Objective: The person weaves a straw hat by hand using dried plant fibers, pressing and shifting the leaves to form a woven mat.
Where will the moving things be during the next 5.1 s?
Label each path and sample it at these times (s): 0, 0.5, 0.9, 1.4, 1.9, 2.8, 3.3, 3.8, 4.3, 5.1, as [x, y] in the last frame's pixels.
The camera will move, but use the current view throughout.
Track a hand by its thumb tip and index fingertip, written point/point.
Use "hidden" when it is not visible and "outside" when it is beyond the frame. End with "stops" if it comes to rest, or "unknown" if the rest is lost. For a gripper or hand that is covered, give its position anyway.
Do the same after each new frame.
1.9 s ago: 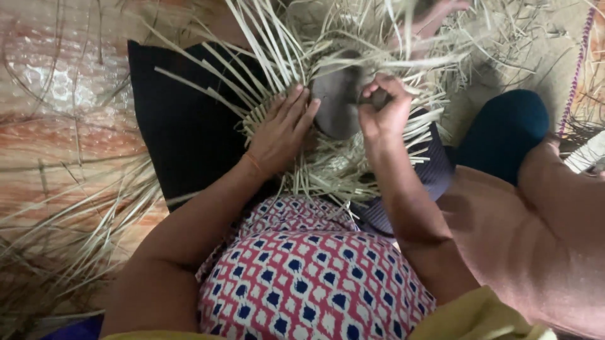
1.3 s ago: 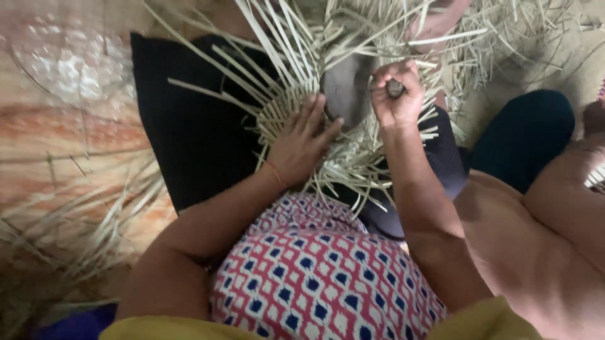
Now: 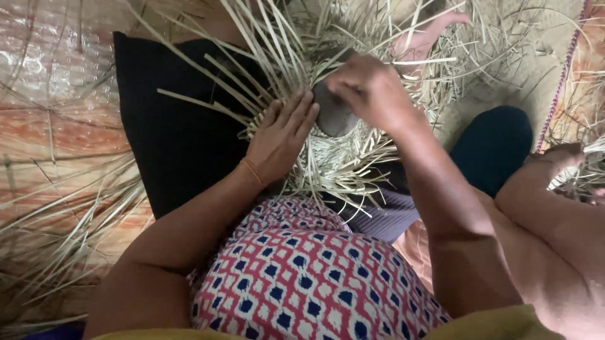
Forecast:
partly woven straw hat: [326, 127] [326, 131] [323, 130] [321, 129] [319, 124] [319, 121] [313, 124] [312, 120] [313, 116] [322, 114]
round wooden hat mold with handle: [337, 99] [338, 102] [332, 102] [328, 99] [327, 99] [329, 98] [327, 97] [325, 94] [330, 91] [339, 92]
left hand: [303, 133]/[314, 104] [300, 136]/[315, 104] [298, 131]/[307, 99] [293, 125]/[301, 95] [307, 97]/[278, 102] [300, 117]/[304, 117] [217, 122]/[219, 125] [234, 119]/[234, 115] [241, 110]/[234, 101] [253, 112]/[239, 103]
right hand: [335, 84]/[339, 91] [306, 78]/[307, 77] [320, 70]/[316, 67] [360, 63]/[352, 73] [281, 214]/[303, 211] [300, 80]/[306, 79] [310, 92]/[305, 65] [315, 130]/[302, 75] [311, 154]/[312, 101] [304, 53]/[303, 61]

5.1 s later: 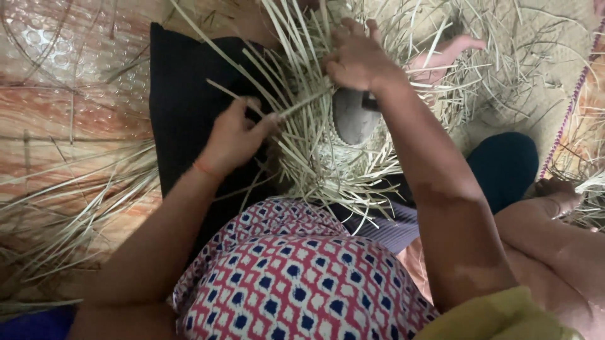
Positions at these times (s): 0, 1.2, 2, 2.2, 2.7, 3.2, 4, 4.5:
partly woven straw hat: [340, 127] [333, 130] [321, 131] [325, 133] [326, 133] [326, 135] [337, 129] [335, 132]
left hand: [272, 121]/[258, 110] [266, 118]/[264, 117] [265, 121]/[267, 129] [263, 119]/[266, 124] [258, 117]/[262, 123] [257, 127]/[261, 119] [287, 82]/[281, 76] [292, 93]/[280, 79]
right hand: [327, 65]/[325, 72] [334, 125]/[316, 73] [277, 93]/[288, 90] [294, 104]/[290, 100] [329, 107]/[318, 85] [289, 120]/[281, 126] [298, 156]/[292, 152] [319, 107]/[317, 88]

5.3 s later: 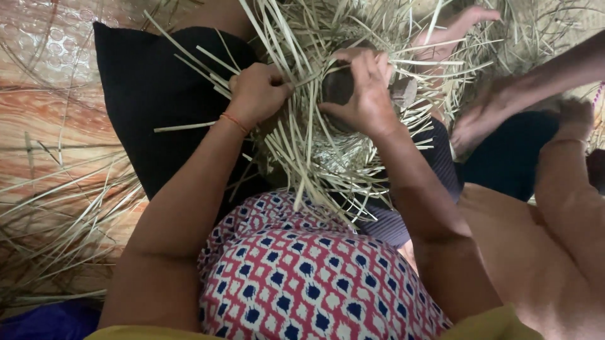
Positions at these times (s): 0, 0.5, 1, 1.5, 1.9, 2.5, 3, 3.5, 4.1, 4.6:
left hand: [289, 88]/[278, 93] [289, 89]/[281, 94] [289, 87]/[282, 94] [292, 86]/[285, 93] [294, 93]/[295, 92] [288, 88]/[286, 94] [296, 89]/[295, 87] [287, 91]/[294, 84] [293, 82]/[294, 88] [302, 92]/[291, 100]
right hand: [322, 102]/[337, 53] [303, 96]/[302, 84] [296, 96]/[299, 90] [350, 71]/[342, 65] [303, 84]/[310, 87] [316, 92]/[306, 103] [302, 98]/[299, 86] [307, 101]/[299, 103] [311, 89]/[305, 88] [296, 57]/[300, 54]

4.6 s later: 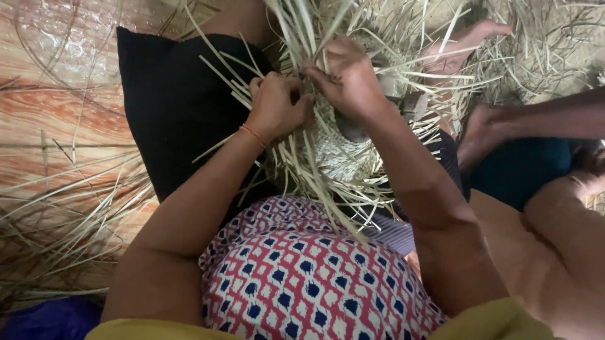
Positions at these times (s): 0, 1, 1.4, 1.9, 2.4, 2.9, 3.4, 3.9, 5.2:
left hand: [310, 100]/[299, 108] [305, 95]/[301, 95] [318, 83]/[303, 102] [316, 95]/[308, 94] [318, 81]/[315, 92] [320, 90]/[322, 79] [321, 79]/[322, 82] [327, 87]/[319, 90] [323, 74]/[327, 66]
right hand: [306, 67]/[309, 64] [313, 60]/[315, 58] [328, 97]/[315, 90] [317, 66]/[323, 58] [331, 84]/[332, 91] [327, 54]/[332, 43] [326, 74]/[331, 74] [331, 59]/[338, 58] [335, 74]/[341, 76]

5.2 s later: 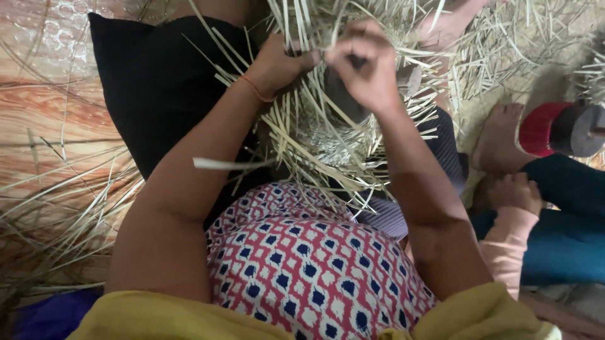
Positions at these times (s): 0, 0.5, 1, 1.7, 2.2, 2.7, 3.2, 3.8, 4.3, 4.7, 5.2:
partly woven straw hat: [336, 111] [335, 109] [336, 109] [338, 108] [336, 105] [340, 112] [349, 108] [318, 95] [302, 85] [308, 97] [350, 101]
round wooden hat mold with handle: [353, 84] [350, 83] [352, 82] [353, 82] [350, 83] [358, 89] [364, 84] [338, 75] [316, 72] [327, 78] [365, 80]
small dark bottle with green and white label: hidden hidden hidden hidden hidden hidden hidden hidden [432, 89] [447, 95] [509, 51]
left hand: [315, 60]/[319, 52] [314, 48]/[304, 67] [314, 67]/[315, 55] [328, 57]/[312, 40] [292, 11]/[287, 37] [332, 85]/[333, 67] [323, 155]/[318, 133] [303, 153]/[300, 136] [293, 163]/[286, 150] [298, 166]/[293, 151] [287, 126]/[289, 120]
right hand: [326, 59]/[333, 60] [373, 36]/[372, 22] [327, 64]/[331, 60] [292, 100]/[342, 42] [304, 146]/[292, 138] [322, 174]/[303, 155] [314, 123]/[308, 110] [469, 113]/[482, 106] [421, 113]/[412, 123] [432, 129]/[436, 128] [485, 74]/[503, 60]

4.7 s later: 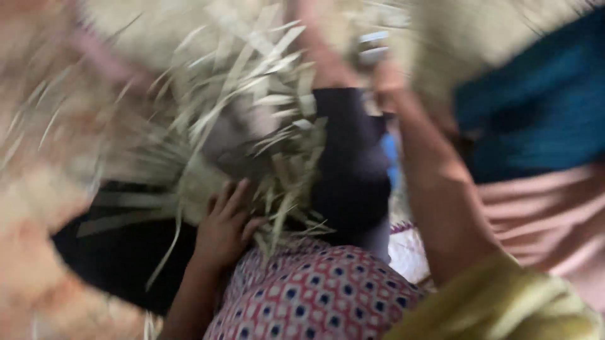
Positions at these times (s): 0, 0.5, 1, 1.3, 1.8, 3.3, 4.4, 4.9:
partly woven straw hat: [232, 161] [245, 162] [233, 152] [249, 141] [240, 146] [230, 156] stops
round wooden hat mold with handle: [236, 135] [244, 138] [232, 127] [249, 114] [239, 117] [229, 124] stops
small dark bottle with green and white label: [372, 51] [317, 59] [317, 59] [317, 59] hidden hidden hidden hidden
left hand: [259, 222]/[250, 209] [210, 215]/[209, 208] [193, 153]/[189, 162] [191, 183]/[191, 181] [181, 182]/[191, 186] [190, 191]/[192, 180] [190, 185]/[194, 184] [191, 181]/[202, 184]
right hand: [384, 84]/[388, 82] [367, 35]/[370, 16] [212, 223]/[205, 212] [226, 164]/[222, 158] [224, 156]/[203, 135] [168, 189]/[172, 182] [171, 187]/[174, 186] [173, 185]/[169, 189]

